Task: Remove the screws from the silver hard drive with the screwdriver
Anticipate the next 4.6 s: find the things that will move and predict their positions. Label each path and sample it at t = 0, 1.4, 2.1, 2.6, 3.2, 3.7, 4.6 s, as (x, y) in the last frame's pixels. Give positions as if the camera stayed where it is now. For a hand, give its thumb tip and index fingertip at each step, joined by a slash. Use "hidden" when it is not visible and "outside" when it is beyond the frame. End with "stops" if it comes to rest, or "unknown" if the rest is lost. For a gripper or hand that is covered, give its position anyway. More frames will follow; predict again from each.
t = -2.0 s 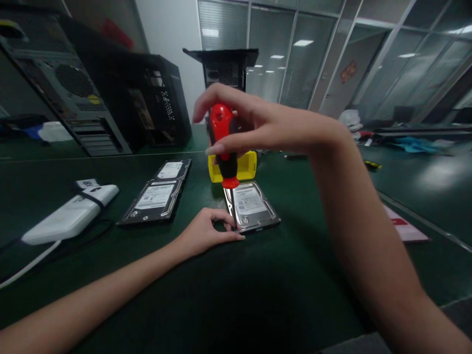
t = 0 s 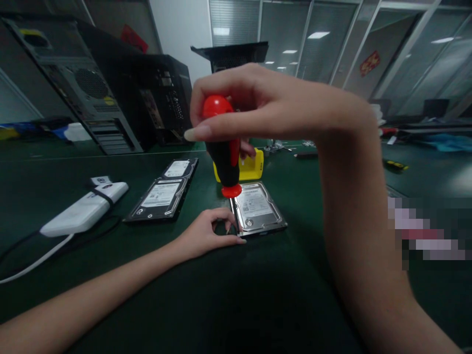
right hand: (187, 142)/(200, 141) (185, 150)/(198, 136) (188, 142)/(198, 137) (195, 148)/(196, 138) (194, 123)/(195, 131) (195, 142)/(196, 138) (195, 155)/(194, 139)

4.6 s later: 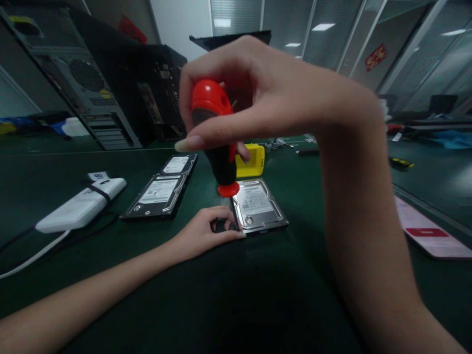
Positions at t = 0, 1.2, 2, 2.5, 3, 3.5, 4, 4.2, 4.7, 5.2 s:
right hand: (188, 147)/(188, 131) (190, 145)/(178, 123) (195, 119)/(180, 118) (188, 131)/(193, 123) (190, 130)/(210, 124) (180, 89)/(200, 133) (190, 117)/(190, 132) (190, 121)/(195, 133) (192, 111)/(199, 127) (189, 113)/(199, 128)

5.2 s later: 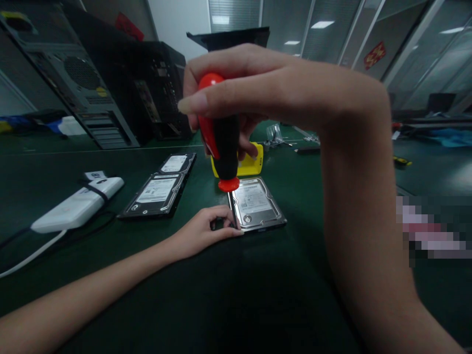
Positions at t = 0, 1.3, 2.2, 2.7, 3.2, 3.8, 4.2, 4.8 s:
right hand: (185, 108)/(196, 124) (178, 109)/(190, 124) (177, 115)/(191, 124) (176, 114)/(189, 123) (179, 116)/(156, 103) (172, 116)/(179, 125) (175, 117)/(184, 124) (178, 118)/(187, 125)

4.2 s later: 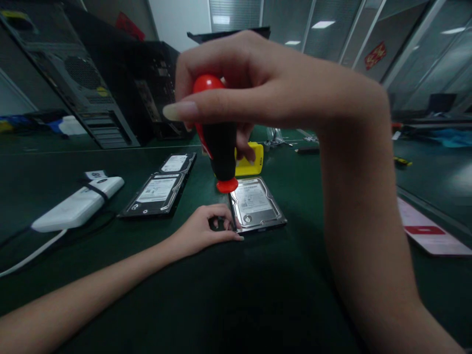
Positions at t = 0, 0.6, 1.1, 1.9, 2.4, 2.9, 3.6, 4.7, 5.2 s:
right hand: (177, 118)/(185, 125) (179, 118)/(188, 125) (178, 120)/(182, 125) (175, 120)/(185, 127) (191, 126)/(188, 125) (183, 133)/(194, 124) (175, 122)/(192, 134) (193, 113)/(188, 125) (187, 75)/(193, 129)

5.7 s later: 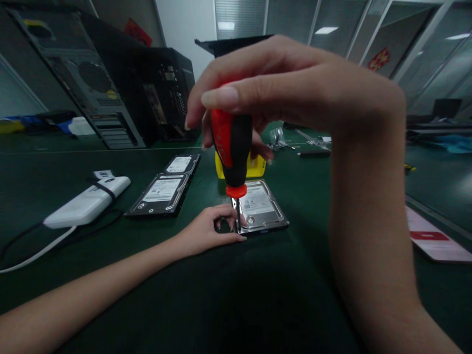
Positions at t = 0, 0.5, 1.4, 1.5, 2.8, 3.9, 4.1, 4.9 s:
red and black screwdriver: (235, 161) (231, 160) (231, 159) (229, 160) (239, 157) (242, 159) stops
right hand: (213, 101)/(186, 125) (202, 114)/(195, 125) (217, 106)/(185, 119) (213, 111)/(182, 120) (210, 94)/(216, 127) (204, 126)/(202, 123) (206, 122)/(213, 134) (206, 118)/(236, 134)

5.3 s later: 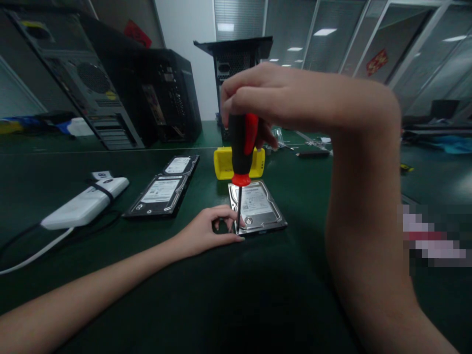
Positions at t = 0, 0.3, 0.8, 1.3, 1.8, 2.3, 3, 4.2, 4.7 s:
right hand: (224, 103)/(226, 128) (211, 116)/(239, 137) (213, 92)/(213, 128) (203, 116)/(200, 137) (201, 112)/(203, 135) (203, 119)/(205, 139) (194, 110)/(205, 135) (215, 91)/(207, 123) (204, 112)/(205, 127)

